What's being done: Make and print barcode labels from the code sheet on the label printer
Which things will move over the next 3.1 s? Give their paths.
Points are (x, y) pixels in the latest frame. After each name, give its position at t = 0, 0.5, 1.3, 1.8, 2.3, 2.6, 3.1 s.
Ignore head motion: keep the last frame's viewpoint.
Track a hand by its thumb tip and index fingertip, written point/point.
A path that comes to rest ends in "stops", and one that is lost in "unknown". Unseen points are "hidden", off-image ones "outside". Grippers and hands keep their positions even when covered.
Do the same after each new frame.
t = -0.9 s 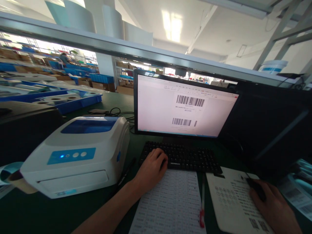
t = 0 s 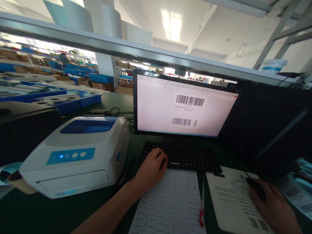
left hand: (164, 161)/(169, 160) (164, 161)/(169, 161) (164, 161)/(169, 161) (164, 161)/(168, 161) (160, 155)/(164, 155) (157, 154)/(160, 153) (158, 155)/(159, 152)

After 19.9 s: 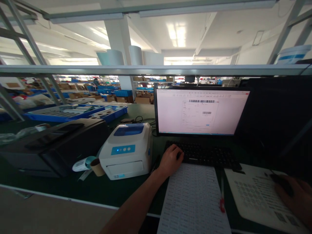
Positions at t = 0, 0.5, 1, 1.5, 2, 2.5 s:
black computer mouse: (283, 184) (282, 184) (284, 182) (288, 189) stops
left hand: (182, 153)/(183, 155) (181, 153)/(182, 154) (177, 149)/(179, 148) stops
right hand: (278, 185)/(279, 178) (279, 187)/(280, 177) (281, 184)/(285, 175) (210, 153)/(210, 148) (219, 153)/(220, 147) (235, 163)/(235, 158)

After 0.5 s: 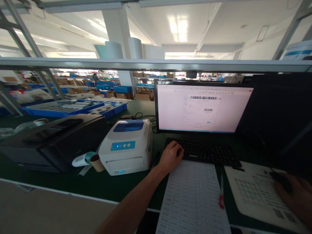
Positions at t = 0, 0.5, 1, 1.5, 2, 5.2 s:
black computer mouse: (282, 181) (284, 180) (288, 187) (288, 187) (288, 187) hidden
left hand: (182, 150)/(183, 151) (178, 146)/(179, 145) stops
right hand: (278, 184)/(279, 175) (281, 182)/(284, 173) (210, 151)/(210, 145) (219, 150)/(221, 145) (235, 160)/(235, 155) unknown

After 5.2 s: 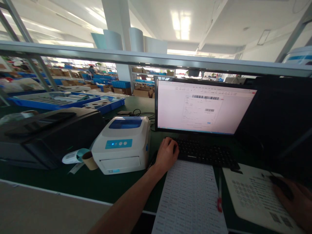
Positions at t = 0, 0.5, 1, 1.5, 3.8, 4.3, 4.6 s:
black computer mouse: hidden (290, 193) (290, 193) (290, 193) hidden hidden (283, 188)

